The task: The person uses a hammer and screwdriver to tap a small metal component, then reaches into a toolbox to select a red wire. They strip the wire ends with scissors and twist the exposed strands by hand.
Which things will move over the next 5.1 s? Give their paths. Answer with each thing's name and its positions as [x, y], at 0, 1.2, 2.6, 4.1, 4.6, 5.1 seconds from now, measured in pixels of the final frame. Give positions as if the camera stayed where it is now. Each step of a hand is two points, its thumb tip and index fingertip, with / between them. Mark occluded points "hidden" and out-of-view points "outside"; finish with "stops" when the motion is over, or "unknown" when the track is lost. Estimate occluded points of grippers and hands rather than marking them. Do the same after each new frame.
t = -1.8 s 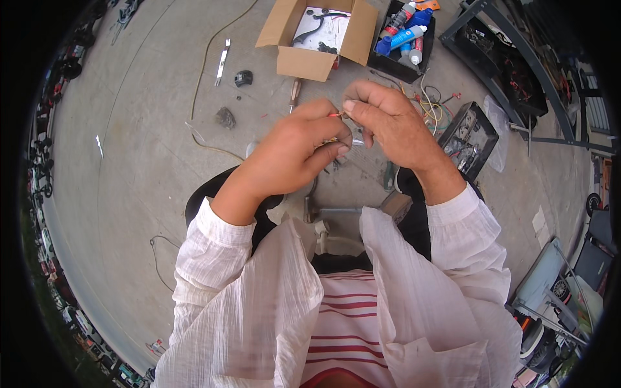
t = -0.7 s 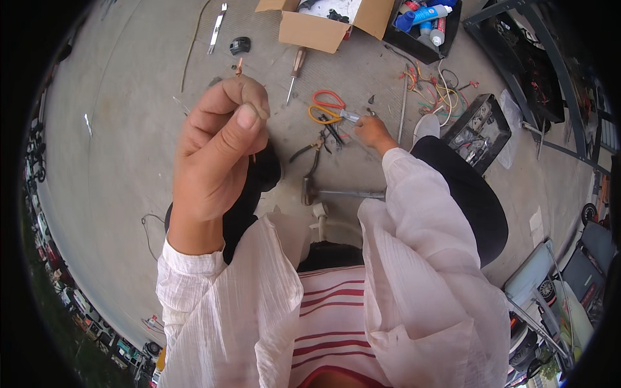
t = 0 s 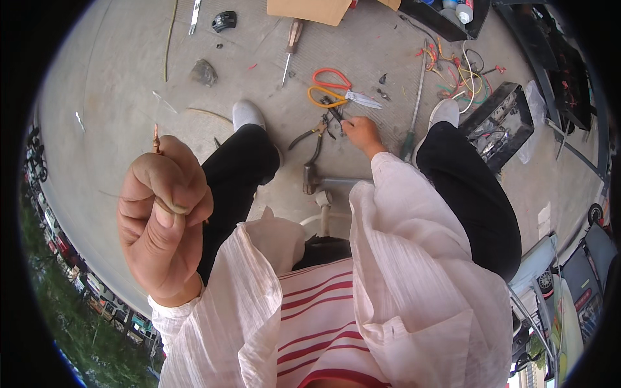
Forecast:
short red wire with stripped ends: [157, 145] [198, 148] [350, 219] [426, 201] [430, 181] [422, 184]
scissors with red and yellow handles: [344, 95] [346, 96] [398, 255] stops
left hand: [164, 217]/[181, 196] [199, 199]/[213, 187] [345, 262]/[338, 260] [410, 256]/[401, 243] [413, 229]/[407, 222] [409, 233]/[406, 225]
right hand: [342, 125]/[351, 129] [358, 123]/[363, 109] [370, 223]/[359, 199] [465, 194]/[439, 160] [471, 177]/[464, 156] [453, 194]/[461, 175]

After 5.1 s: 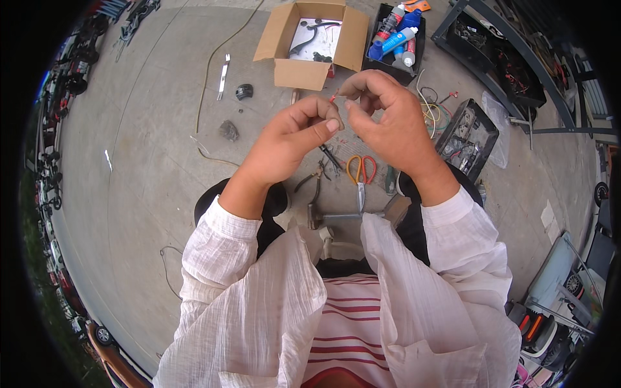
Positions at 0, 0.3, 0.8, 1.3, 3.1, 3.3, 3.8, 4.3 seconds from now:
short red wire with stripped ends: [332, 100] [332, 102] [315, 102] [300, 148] [321, 106] [325, 109] [305, 98] [296, 93]
left hand: [337, 124]/[337, 125] [338, 127]/[338, 130] [317, 115]/[322, 122] [314, 108]/[319, 118] [322, 123]/[321, 130] [323, 125]/[321, 134] [303, 116]/[301, 124] [298, 102]/[302, 110]
right hand: [351, 104]/[350, 96] [350, 104]/[355, 97] [395, 58]/[398, 54] [339, 108]/[335, 100] [338, 112]/[337, 100] [339, 112]/[344, 107] [343, 101]/[344, 91] [339, 103]/[338, 89]

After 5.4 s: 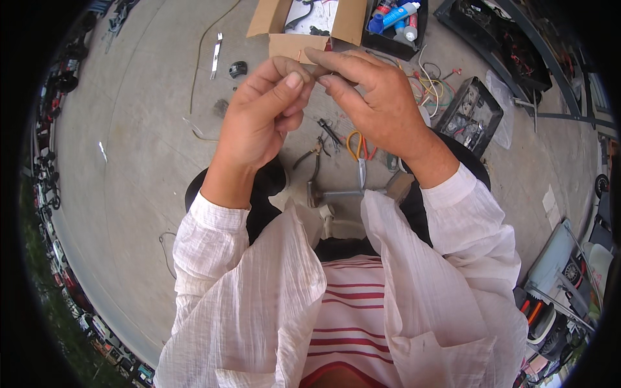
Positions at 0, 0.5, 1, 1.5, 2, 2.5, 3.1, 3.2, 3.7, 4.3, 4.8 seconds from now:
short red wire with stripped ends: [300, 60] [316, 74] [326, 70] [277, 94] [289, 78] [312, 63] [320, 50] [306, 79] [316, 85] [345, 75] [347, 101]
left hand: [295, 75]/[302, 80] [311, 90]/[311, 100] [320, 83]/[323, 91] [264, 56]/[277, 52] [222, 51]/[232, 50] [264, 64]/[276, 62] [258, 69]/[264, 74] [256, 72]/[262, 76] [308, 108]/[307, 109] [331, 93]/[329, 100] [336, 118]/[334, 122]
right hand: [328, 82]/[315, 55] [328, 78]/[328, 71] [349, 54]/[352, 54] [288, 121]/[290, 113] [327, 80]/[325, 74] [348, 74]/[353, 69] [351, 69]/[353, 61] [341, 83]/[344, 74] [329, 100]/[334, 98] [446, 75]/[434, 53] [361, 103]/[360, 98]

